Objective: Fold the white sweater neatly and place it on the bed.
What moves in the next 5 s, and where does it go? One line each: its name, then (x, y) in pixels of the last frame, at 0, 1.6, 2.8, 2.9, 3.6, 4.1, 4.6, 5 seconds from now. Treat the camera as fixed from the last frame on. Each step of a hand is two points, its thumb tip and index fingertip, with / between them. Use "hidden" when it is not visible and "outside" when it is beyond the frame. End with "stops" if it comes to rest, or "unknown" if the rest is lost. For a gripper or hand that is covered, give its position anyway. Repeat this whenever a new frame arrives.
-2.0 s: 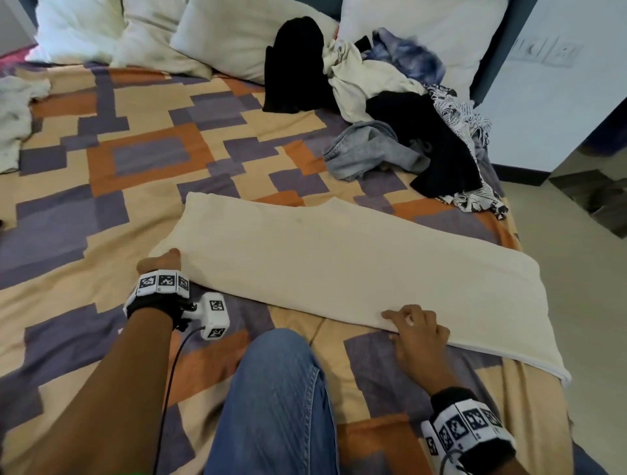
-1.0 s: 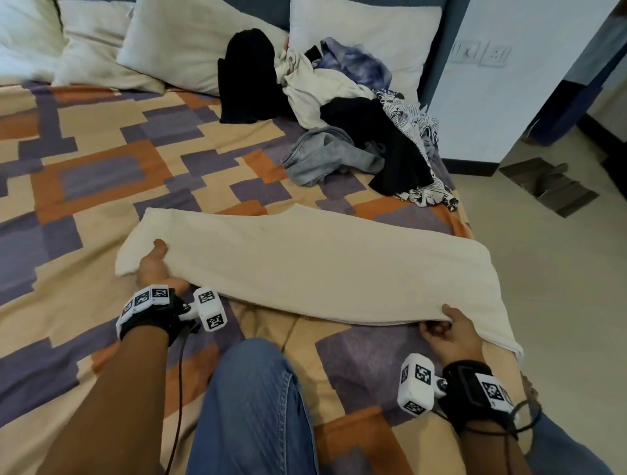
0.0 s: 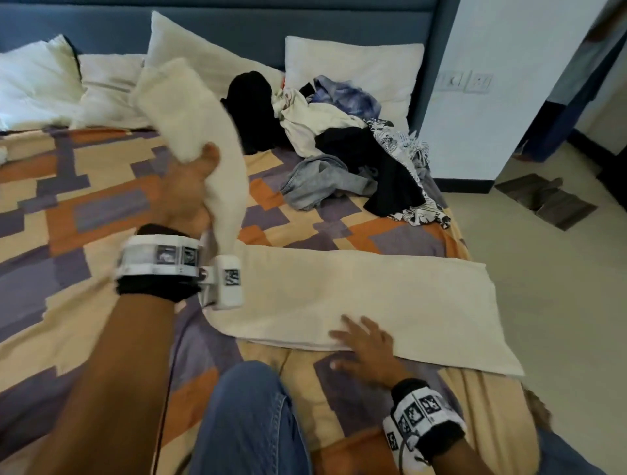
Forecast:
cream white sweater: (294, 289) (380, 305) (374, 299) (378, 303) (384, 270) (369, 247) (365, 205) (352, 283)
left hand: (218, 146)/(224, 144) (275, 325)/(272, 327) unknown
right hand: (325, 361)/(331, 329) (509, 343)/(523, 347) (496, 337)/(498, 341) (497, 340)/(503, 344) (515, 264)/(513, 273) (521, 229)/(515, 236) (493, 221)/(493, 221) (463, 296)/(480, 300)

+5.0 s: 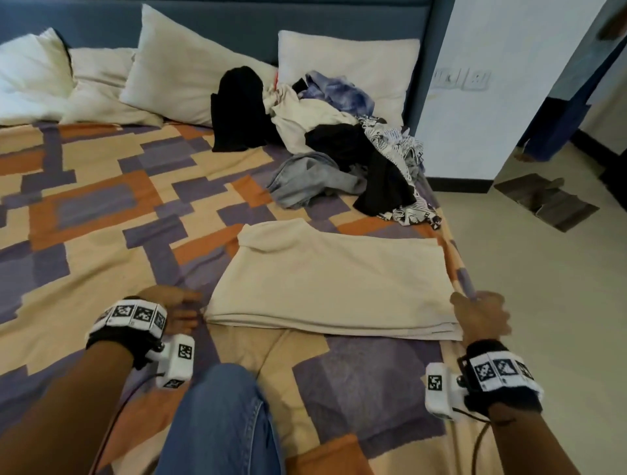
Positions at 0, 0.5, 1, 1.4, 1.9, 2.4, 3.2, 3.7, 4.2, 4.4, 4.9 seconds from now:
cream white sweater: (338, 284) (344, 283) (340, 276) (349, 265) (342, 276) (342, 276) (342, 276) (342, 276) (342, 276) (347, 278) (360, 272)
left hand: (202, 302)/(197, 310) (246, 239)/(246, 227) (229, 202)/(240, 199) (251, 252)/(246, 251) (238, 254)/(243, 242) (231, 258)/(234, 256) (274, 284)/(263, 269) (367, 324)/(343, 286) (248, 276)/(229, 251) (259, 279)/(241, 264) (360, 225)/(353, 218)
right hand: (451, 300)/(469, 304) (259, 324)/(256, 303) (257, 331)/(242, 318) (286, 260)/(289, 246) (304, 277)/(307, 246) (307, 315)/(300, 292) (354, 290)/(359, 277) (410, 323)/(419, 296) (306, 284)/(325, 254) (305, 287)/(325, 261) (402, 230)/(371, 236)

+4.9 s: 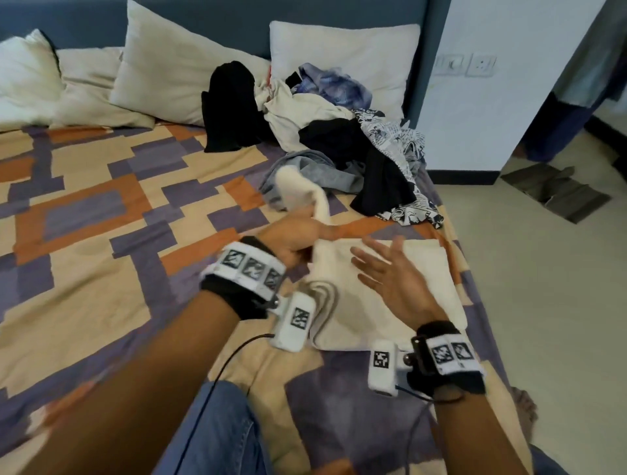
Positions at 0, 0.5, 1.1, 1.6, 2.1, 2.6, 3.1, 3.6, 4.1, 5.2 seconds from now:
cream white sweater: (348, 284) (385, 286) (393, 286) (393, 287) (392, 306) (384, 309) (385, 310) (383, 313) (256, 225) (184, 156)
left hand: (348, 232)/(341, 224) (377, 310)/(368, 284) (389, 329)/(377, 298) (366, 321)/(333, 304) (367, 355)/(320, 322) (333, 242)/(319, 264) (310, 253)/(320, 268) (351, 319)/(334, 297) (215, 221)/(211, 204) (183, 211)/(170, 198)
right hand: (394, 236)/(363, 242) (410, 287)/(415, 278) (452, 294)/(455, 300) (457, 316)/(462, 327) (488, 332)/(487, 357) (415, 242)/(428, 242) (451, 258)/(448, 260) (423, 323)/(421, 326) (285, 235)/(289, 227) (213, 183)/(216, 186)

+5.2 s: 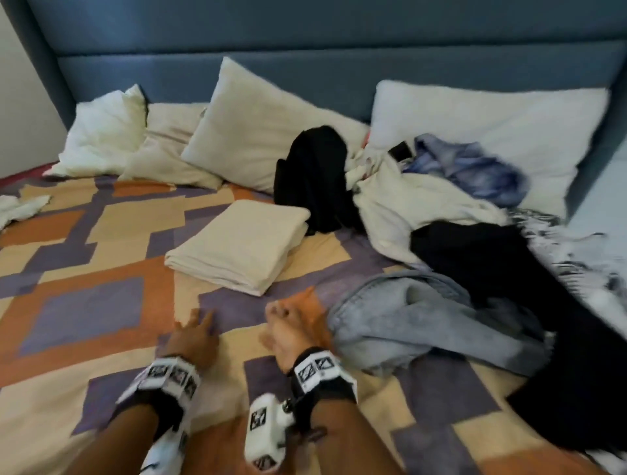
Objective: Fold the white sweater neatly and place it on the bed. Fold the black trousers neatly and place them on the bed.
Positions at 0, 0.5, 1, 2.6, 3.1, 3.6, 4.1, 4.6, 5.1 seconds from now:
black trousers: (315, 179) (315, 179) (315, 179) (315, 179) (315, 179) (315, 179) (315, 179) (316, 174) (375, 137)
grey jeans: (416, 321) (416, 321) (447, 327) outside outside (502, 143) (519, 355) stops
black garment: (539, 313) (539, 313) (518, 294) (556, 342) (607, 411) (488, 234) outside hidden hidden
black-and-white patterned garment: (578, 264) (578, 264) (578, 264) (578, 264) (558, 298) (429, 287) (411, 339) stops
left hand: (215, 332)/(204, 304) (303, 440)/(302, 448) (406, 323)/(385, 279) outside (489, 422)/(500, 411) (310, 269)/(307, 261) (292, 301)/(291, 285) (298, 303)/(295, 281) (314, 341)/(298, 314)
right hand: (266, 302)/(269, 302) outside (576, 359)/(573, 338) outside/(606, 418) outside/(495, 370) (499, 186)/(528, 181) (303, 203)/(329, 165) (346, 185)/(342, 179) (470, 82)/(497, 78)

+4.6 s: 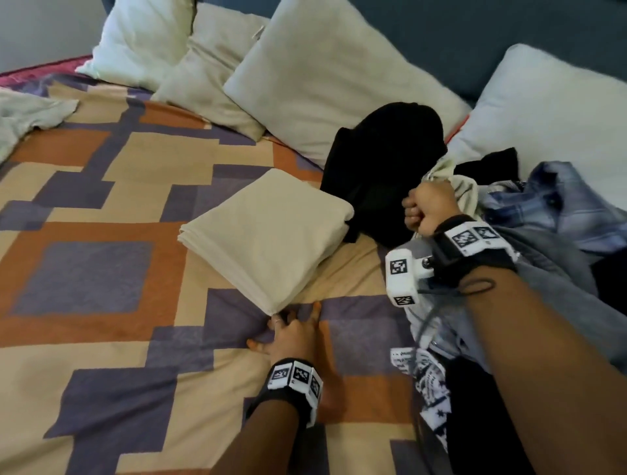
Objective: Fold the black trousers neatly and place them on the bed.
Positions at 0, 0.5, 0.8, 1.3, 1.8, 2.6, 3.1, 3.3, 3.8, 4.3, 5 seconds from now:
black trousers: (384, 168) (544, 247) outside hidden hidden hidden hidden hidden hidden hidden hidden
left hand: (316, 326)/(319, 297) (322, 403)/(312, 354) outside unknown
right hand: (419, 198)/(418, 192) outside unknown

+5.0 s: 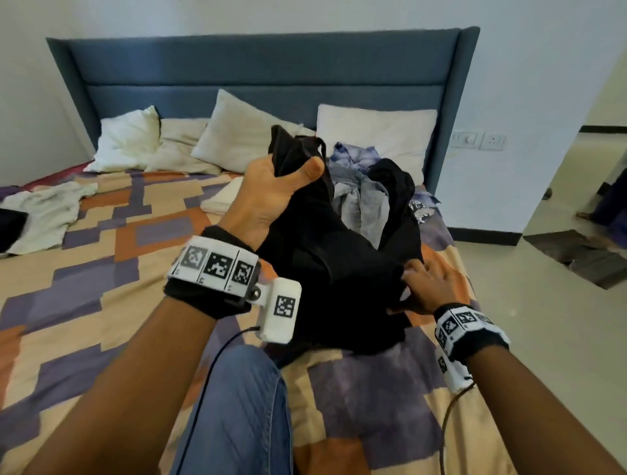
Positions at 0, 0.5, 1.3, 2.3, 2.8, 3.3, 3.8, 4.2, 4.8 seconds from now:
black trousers: (328, 269) (405, 186) (319, 325) (288, 332) (287, 339) (279, 296) (287, 301) (278, 302) (312, 293)
left hand: (321, 163)/(316, 174) (296, 94)/(288, 88) (176, 302)/(168, 300) (202, 255)/(193, 261) (212, 274)/(194, 259) (368, 314)/(360, 294) (379, 355)/(372, 314) (379, 355)/(365, 313) (382, 355)/(357, 316)
right hand: (390, 311)/(395, 280) (548, 209)/(555, 191) (357, 370)/(368, 359) (376, 271)/(381, 266) (366, 303)/(366, 264) (478, 316)/(481, 308) (530, 328)/(570, 321) (422, 286)/(419, 298) (500, 274)/(497, 268)

